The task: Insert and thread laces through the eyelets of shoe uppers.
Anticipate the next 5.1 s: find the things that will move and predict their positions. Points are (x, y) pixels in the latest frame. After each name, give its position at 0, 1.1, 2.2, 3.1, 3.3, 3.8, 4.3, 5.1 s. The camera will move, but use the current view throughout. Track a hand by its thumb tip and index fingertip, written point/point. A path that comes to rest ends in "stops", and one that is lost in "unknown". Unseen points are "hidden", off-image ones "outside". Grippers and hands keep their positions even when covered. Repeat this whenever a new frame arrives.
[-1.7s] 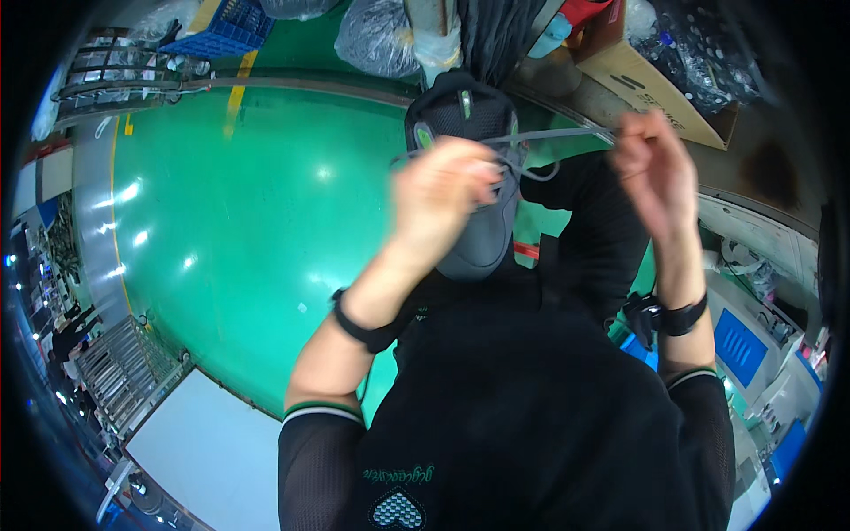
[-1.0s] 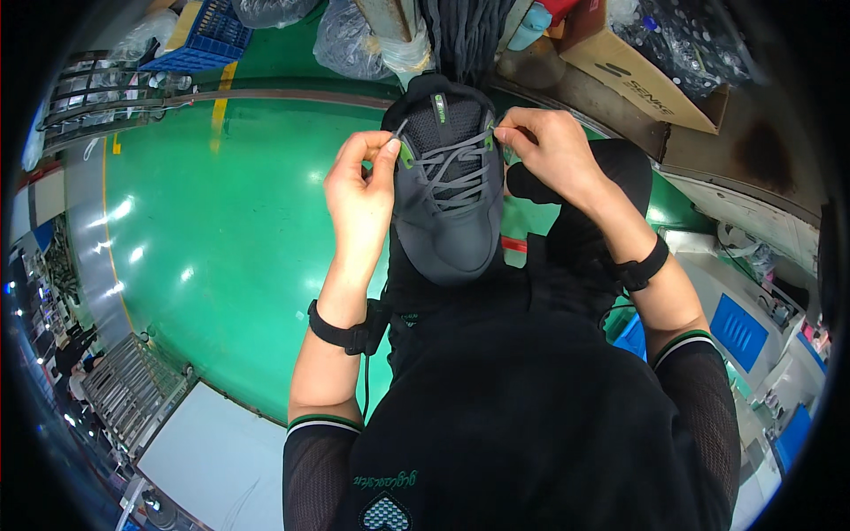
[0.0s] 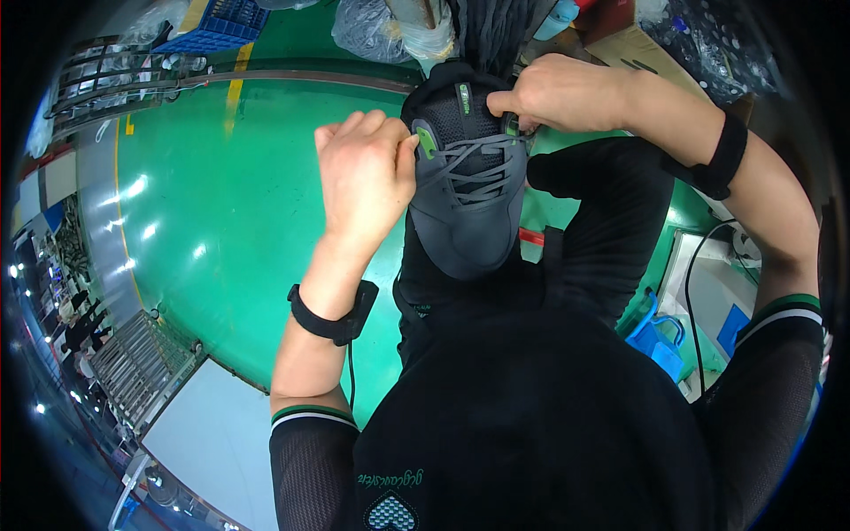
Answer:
gray and black shoe upper: (465, 175) (463, 171) (464, 176) (465, 178) outside hidden hidden hidden
gray shoelace: (475, 165) (476, 166) (421, 184) (500, 156) (563, 385) hidden hidden hidden
gray and black shoe upper: hidden hidden hidden hidden hidden hidden (648, 264) (472, 174)
left hand: (407, 139)/(399, 144) (417, 132)/(408, 110) (404, 139)/(395, 116) (381, 115)/(427, 106) outside/(378, 293) unknown
right hand: (528, 124)/(518, 107) (478, 115)/(490, 118) (430, 141)/(425, 130) (554, 111)/(527, 74) (652, 196)/(607, 89) unknown

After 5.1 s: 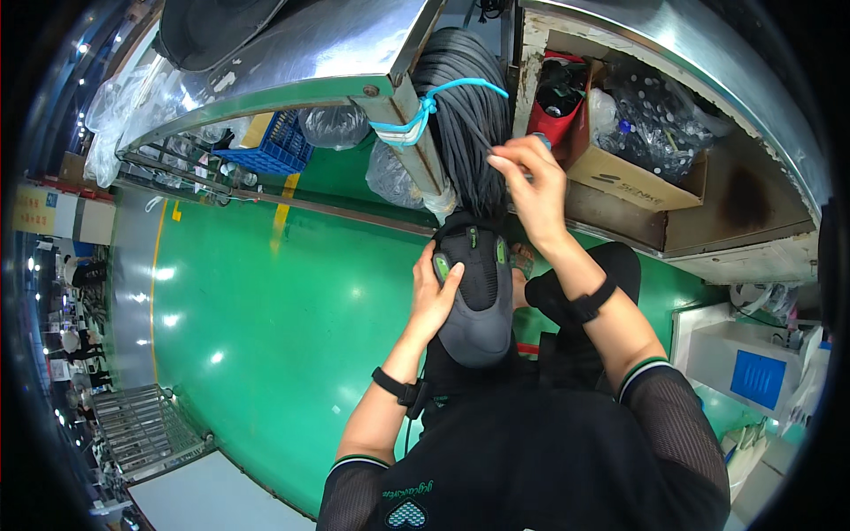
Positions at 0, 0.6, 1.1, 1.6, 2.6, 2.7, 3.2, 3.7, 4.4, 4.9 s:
gray and black shoe upper: (474, 292) (471, 300) (471, 300) (471, 300) (469, 296) (469, 295) (481, 303) (478, 282) (487, 280) (498, 270)
gray shoelace: (481, 141) (451, 332) (441, 391) (471, 372) (466, 389) (467, 388) (472, 379) (475, 370) (499, 351) (497, 351)
left hand: (457, 267)/(430, 245) (218, 363)/(220, 358) (285, 444)/(285, 441) (369, 310)/(366, 309) (459, 307)/(447, 316) (459, 308)/(451, 319) (465, 309)/(460, 306) (471, 294)/(470, 275) (483, 277)/(480, 265) (489, 272)/(485, 261)
right hand: (493, 162)/(496, 158) (636, 269)/(629, 268) unknown

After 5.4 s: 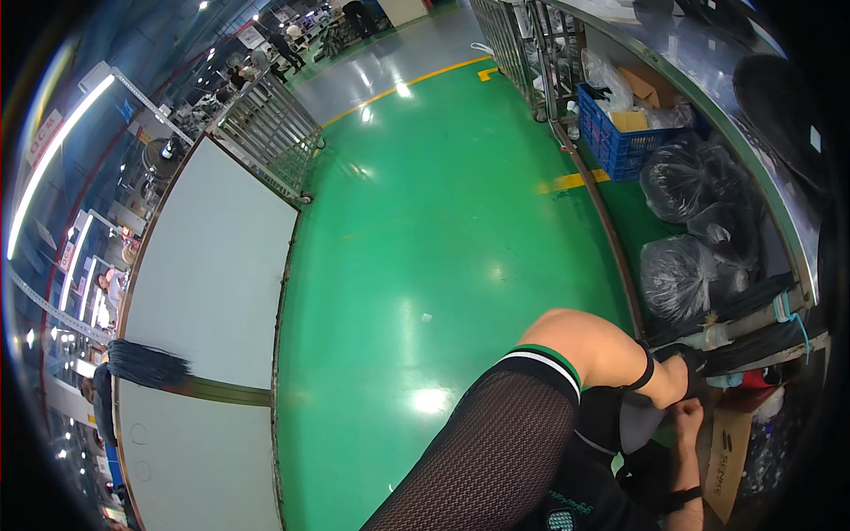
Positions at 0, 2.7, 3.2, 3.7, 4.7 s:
gray shoelace: (595, 445) (635, 383) (625, 379) (638, 393) (647, 401)
left hand: (656, 399)/(660, 394) (533, 152)/(543, 152) (428, 145)/(423, 145) (621, 353)/(620, 353) (639, 379)/(657, 369)
right hand: (677, 405)/(678, 410) (644, 416)/(639, 429) (650, 415)/(650, 416) (657, 413)/(653, 414) (656, 428)/(668, 406)

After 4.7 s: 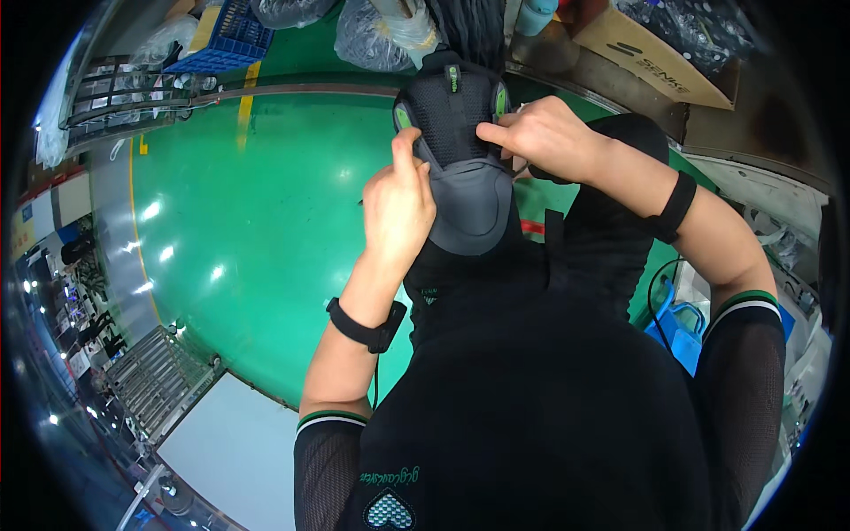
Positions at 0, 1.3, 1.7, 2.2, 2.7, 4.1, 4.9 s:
gray and black shoe upper: (458, 159) (462, 134) (462, 134) (459, 141) (457, 150) (501, 141) (486, 143)
gray shoelace: (462, 166) (485, 171) (456, 158) (461, 154) (452, 156) (496, 150) (476, 141)
left hand: (420, 168)/(417, 140) (491, 170)/(467, 126) (157, 297)/(154, 289) (414, 152)/(407, 152) (429, 138)/(415, 157) (447, 140)/(442, 103) (464, 116)/(459, 102)
right hand: (520, 157)/(493, 133) (500, 124)/(480, 133) (730, 128)/(723, 118) (506, 137)/(512, 143) (500, 147)/(498, 144) (534, 158)/(528, 145) (492, 111)/(495, 111)

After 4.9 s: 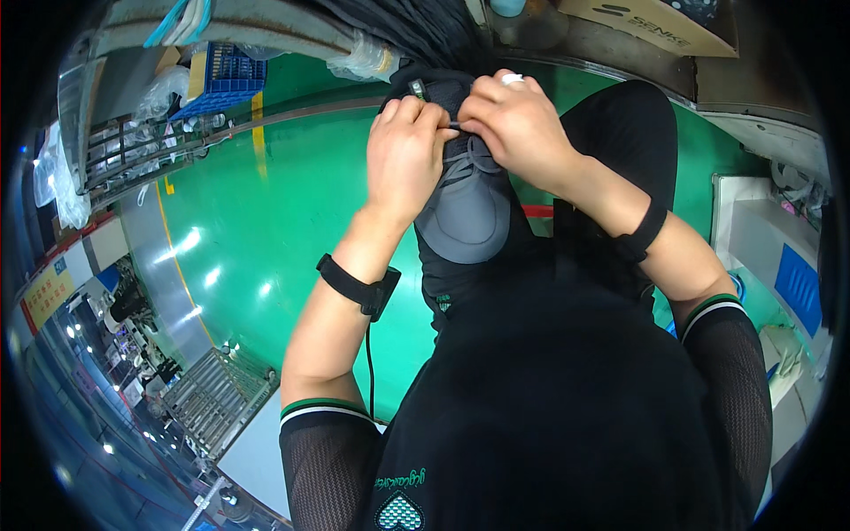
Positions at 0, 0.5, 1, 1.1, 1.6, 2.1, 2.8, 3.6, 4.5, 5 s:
gray and black shoe upper: (460, 170) (457, 169) (461, 169) (457, 171) (450, 175) (441, 170) (431, 177) (437, 176) (430, 180) (443, 171)
gray shoelace: (462, 159) (469, 162) (458, 167) (459, 166) (454, 169) (446, 166) (438, 168) (460, 160) (445, 157) (456, 161)
left hand: (446, 135)/(437, 122) (439, 146)/(435, 129) (442, 128)/(437, 124) (438, 126)/(433, 123) (444, 127)/(440, 118) (420, 170)/(413, 164) (348, 142)/(359, 136) (432, 181)/(437, 173) (174, 296)/(175, 285) (440, 186)/(378, 160)
right hand: (471, 126)/(474, 125) (487, 125)/(487, 120) (472, 125)/(464, 120) (483, 126)/(473, 122) (470, 124)/(466, 122) (469, 126)/(454, 120) (532, 44)/(524, 45) (479, 152)/(473, 136) (497, 169)/(464, 153) (603, 78)/(585, 76)

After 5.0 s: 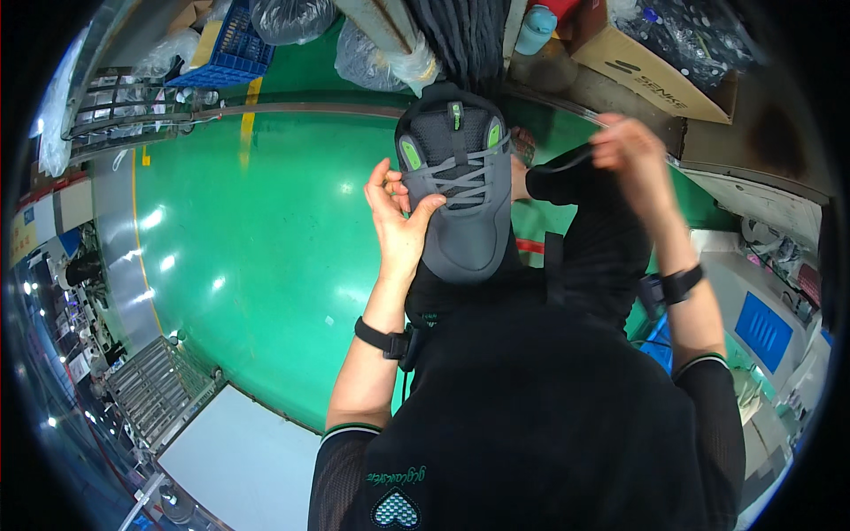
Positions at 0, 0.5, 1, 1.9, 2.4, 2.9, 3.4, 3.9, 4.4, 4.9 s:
left hand: (444, 201)/(386, 163) (387, 162)/(389, 146) (410, 163)/(408, 163) (409, 163)/(414, 142) (446, 132)/(438, 140) (470, 156)/(466, 123) (398, 139)/(397, 136) (405, 160)/(402, 161) (427, 135)/(422, 120) (417, 141)/(410, 132)
right hand: (617, 129)/(600, 124) (539, 123)/(529, 114) (521, 163)/(524, 151) (510, 152)/(515, 125) (477, 130)/(481, 137) (516, 115)/(496, 84) (518, 135)/(516, 132) (512, 128)/(505, 108) (493, 128)/(507, 122) (476, 82)/(479, 92)

